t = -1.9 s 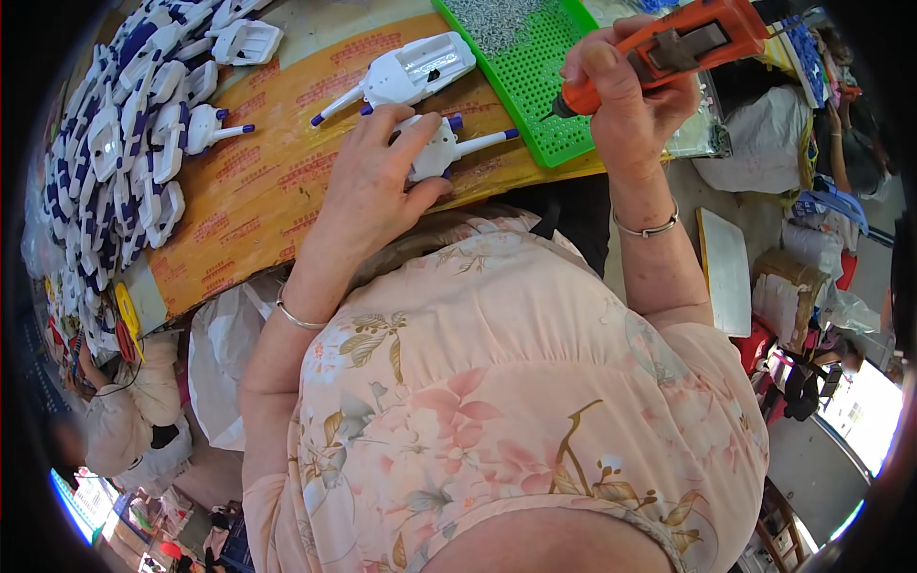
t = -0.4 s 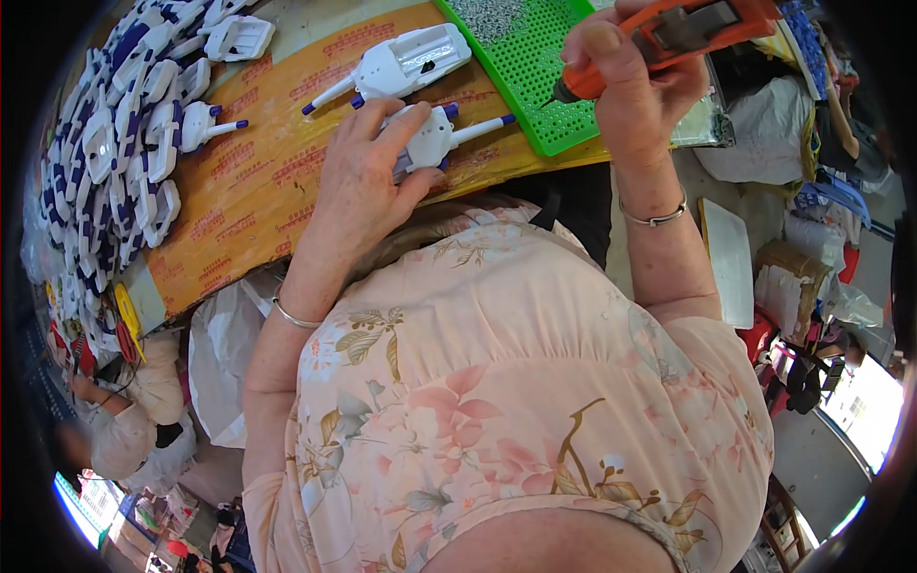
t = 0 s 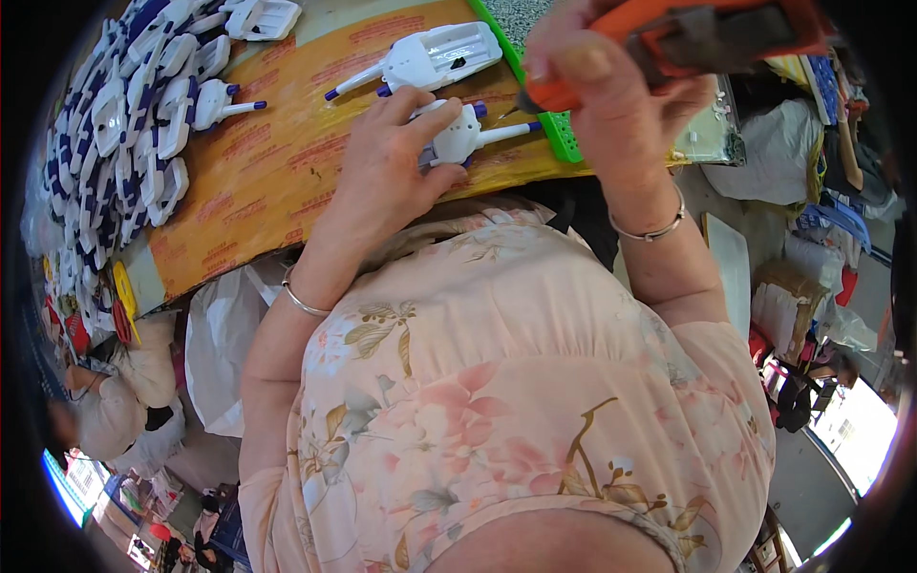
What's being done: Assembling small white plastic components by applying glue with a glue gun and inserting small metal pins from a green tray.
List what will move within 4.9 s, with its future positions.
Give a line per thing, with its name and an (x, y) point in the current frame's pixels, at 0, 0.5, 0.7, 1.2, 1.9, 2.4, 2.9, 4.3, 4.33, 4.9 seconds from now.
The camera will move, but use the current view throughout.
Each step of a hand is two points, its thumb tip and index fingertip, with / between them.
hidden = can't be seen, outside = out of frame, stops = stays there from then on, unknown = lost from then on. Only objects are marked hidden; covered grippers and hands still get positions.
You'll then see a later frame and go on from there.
orange electric screwdriver: (681, 40) (612, 28) (575, 28) (568, 31) (685, 47) (686, 47) (686, 46) (698, 34) (698, 35) (674, 36)
white and purple plastic housing: (437, 136) (439, 135) (439, 134) (441, 132) (455, 142) (463, 137) (467, 135) (458, 126) stops
right hand: (660, 178)/(667, 63) (473, 55)/outside (430, 83)/(479, 8) (459, 74)/(495, 5) (611, 39)/(639, 12) (604, 38)/(631, 16) (529, 37)/outside (688, 49)/(700, 12) (674, 46)/(691, 13) (596, 20)/(629, 2)

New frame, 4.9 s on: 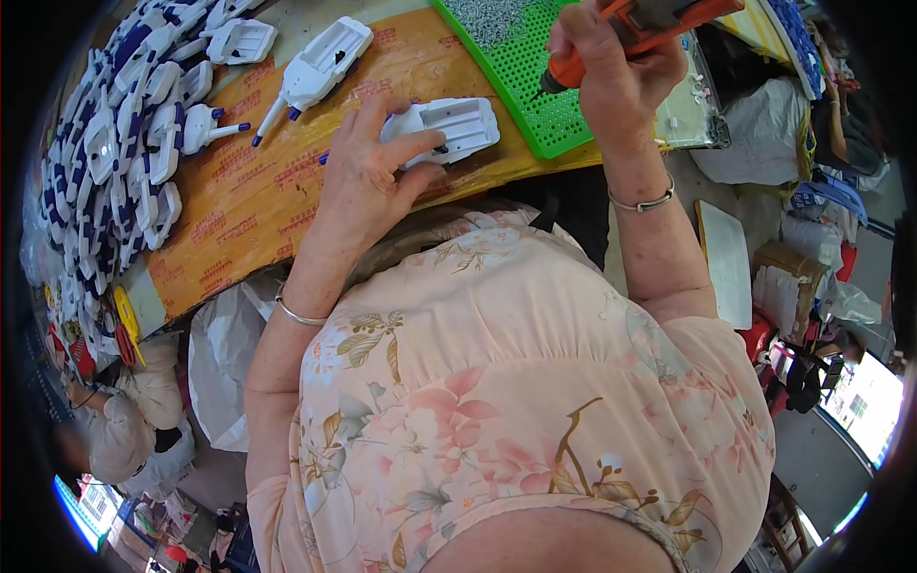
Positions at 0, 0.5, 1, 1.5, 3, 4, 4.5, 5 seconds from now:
orange electric screwdriver: (645, 23) (636, 24) (623, 30) (579, 29) (610, 59) (592, 68) (683, 87) (679, 94)
left hand: (430, 173)/(436, 139) (430, 173)/(436, 139) (431, 170)/(441, 138) (438, 173)/(449, 140) (442, 177)/(451, 144) (443, 179)/(451, 146) (437, 177)/(440, 103) (430, 174)/(438, 102)
right hand: (564, 15)/outside (564, 19)/outside (461, 72)/outside (437, 98)/(487, 61) (467, 122)/(494, 53) (454, 143)/(482, 69) (576, 141)/(602, 29) (545, 132)/(595, 46)

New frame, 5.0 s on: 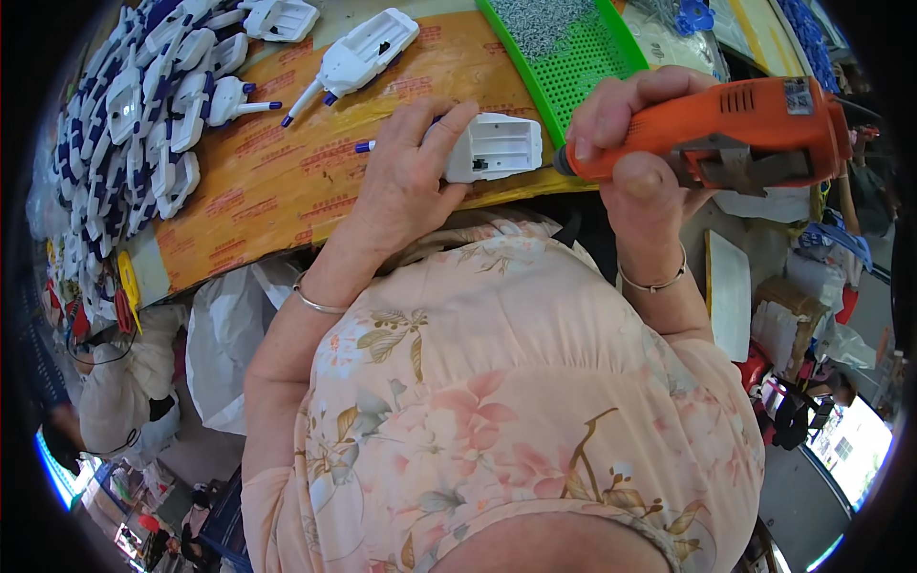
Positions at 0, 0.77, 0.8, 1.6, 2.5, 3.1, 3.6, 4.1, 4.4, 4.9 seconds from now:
orange electric screwdriver: (716, 136) (684, 118) (685, 117) (687, 118) (630, 92) (646, 117) (663, 106) (725, 77) (719, 55) (718, 76)
white and purple plastic housing: (480, 148) (419, 129) (417, 126) (269, 139) hidden hidden hidden hidden hidden hidden
white and purple plastic housing: (365, 53) (365, 53) (365, 53) (320, 171) hidden hidden hidden hidden hidden hidden
white and purple plastic housing: (279, 19) (279, 19) (279, 19) (279, 19) (279, 19) (303, 22) (406, 144) (393, 155) (432, 154) (469, 142)
white and purple plastic housing: hidden hidden hidden hidden outside outside (347, 50) (365, 57) stops
left hand: (456, 177)/(475, 107) (365, 121)/(417, 137) (377, 132)/(416, 138) (293, 221)/(264, 128) (247, 177)/(228, 153) outside (435, 104)/(390, 73) (374, 182)/(375, 119) (409, 189)/(404, 125) (447, 184)/(444, 115)
right hand: (588, 155)/(643, 78) (570, 133)/(623, 73) (575, 136)/(623, 73) (598, 124)/(628, 71) (543, 112)/(579, 59) (552, 122)/(601, 83) (569, 109)/(612, 69) (640, 72)/(672, 32) (635, 45)/(658, 28) (645, 62)/(661, 44)

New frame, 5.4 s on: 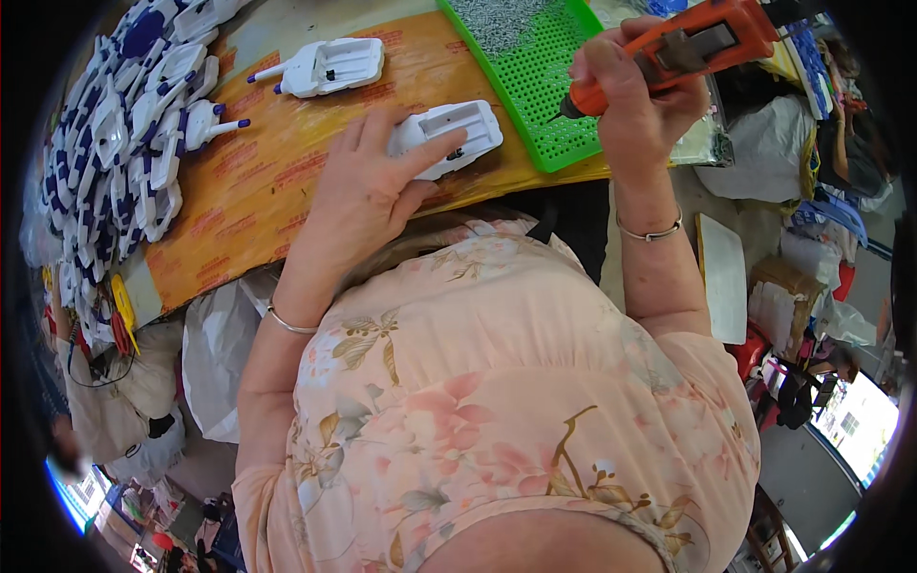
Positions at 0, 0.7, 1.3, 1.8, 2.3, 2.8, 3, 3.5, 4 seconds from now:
orange electric screwdriver: (681, 52) (605, 39) (592, 60) (708, 41) (682, 48) (695, 46) (604, 22) (534, 21) (618, 15)
left hand: (416, 184)/(448, 131) (433, 188)/(451, 154) (434, 186)/(450, 155) (435, 186)/(441, 154) (436, 181)/(439, 154) (433, 180)/(439, 152) (440, 181)/(447, 154) (440, 184)/(446, 156) (442, 181)/(429, 152)
right hand: (601, 46)/(621, 27) (456, 99)/(506, 53) (451, 110)/(484, 57) (632, 19)/outside (615, 48)/(647, 25) (574, 19)/outside (472, 61)/outside (426, 65)/(473, 11) (505, 30)/outside

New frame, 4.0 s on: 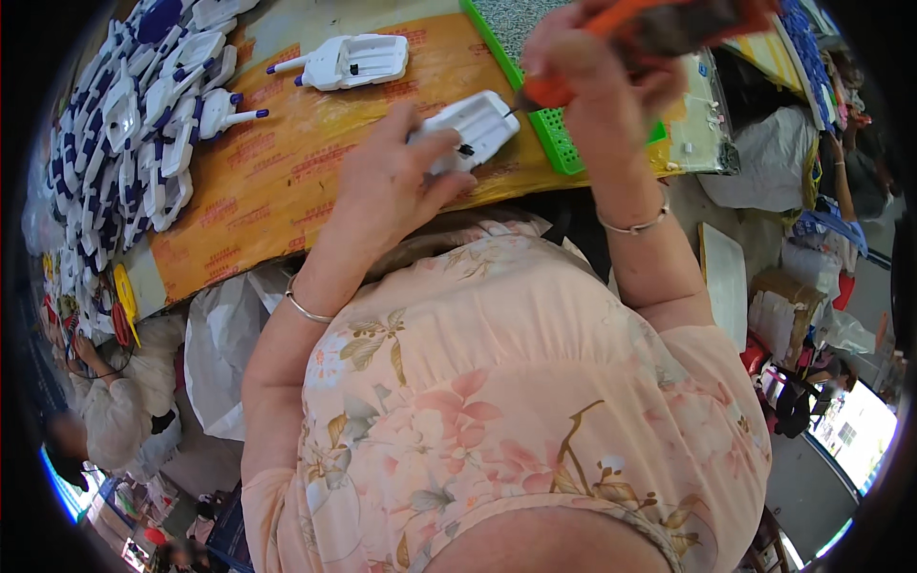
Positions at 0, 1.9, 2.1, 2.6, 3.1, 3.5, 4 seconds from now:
orange electric screwdriver: (652, 32) (620, 33) (570, 21) (517, 26) (561, 12) (687, 63) (721, 58)
white and purple plastic housing: (461, 135) (432, 137) (427, 137) (435, 136) (404, 142) (298, 174) (298, 174)
white and purple plastic housing: (352, 62) (352, 62) (352, 62) (352, 62) (352, 62) (353, 55) (469, 130)
left hand: (463, 181)/(451, 151) (442, 170)/(443, 128) (441, 171)/(441, 132) (447, 173)/(451, 133) (427, 168)/(427, 137) (325, 86)/(320, 43) (439, 174)/(454, 108)
right hand: (549, 36)/outside (495, 72)/(594, 6) (435, 42)/outside (405, 71)/(444, 45) (474, 27)/outside (586, 74)/(618, 24) (656, 42)/(672, 36)

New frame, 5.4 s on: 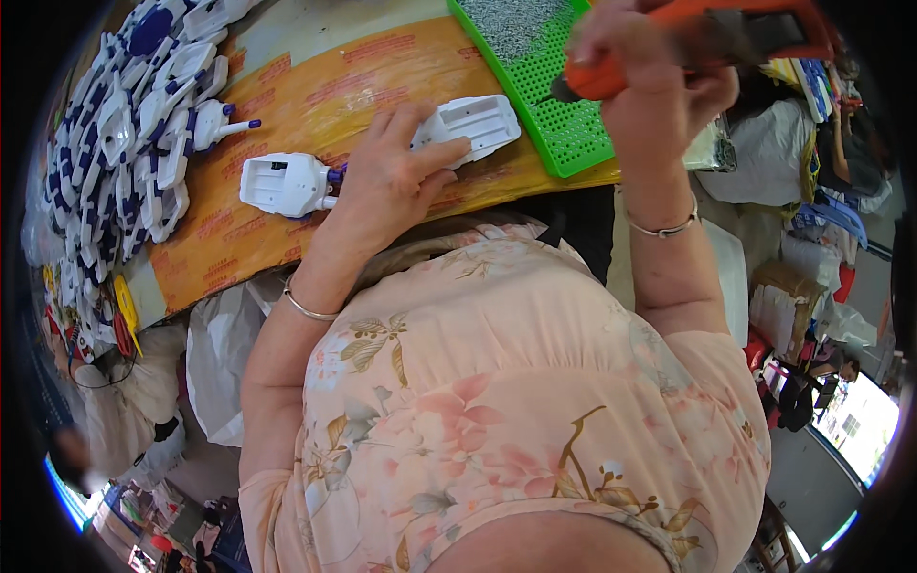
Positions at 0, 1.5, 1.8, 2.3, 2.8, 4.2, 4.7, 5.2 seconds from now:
orange electric screwdriver: (702, 40) (681, 26) (675, 26) (668, 24) (640, 44) (674, 23) (666, 25) (688, 31)
white and purple plastic housing: (464, 129) (462, 129) (467, 127) (467, 128) (460, 129) (423, 129) stops
left hand: (439, 175)/(462, 145) (439, 175)/(460, 143) (437, 178)/(458, 143) (436, 178)/(457, 140) (445, 174)/(464, 143) (441, 149)/(403, 128) (426, 165)/(445, 114) (428, 162)/(447, 122)
right hand: (617, 13)/outside outside (622, 10)/(647, 12) (644, 23)/(659, 21) (497, 62)/(563, 2) (611, 4)/(637, 7) (607, 5)/(632, 2) (592, 7)/outside

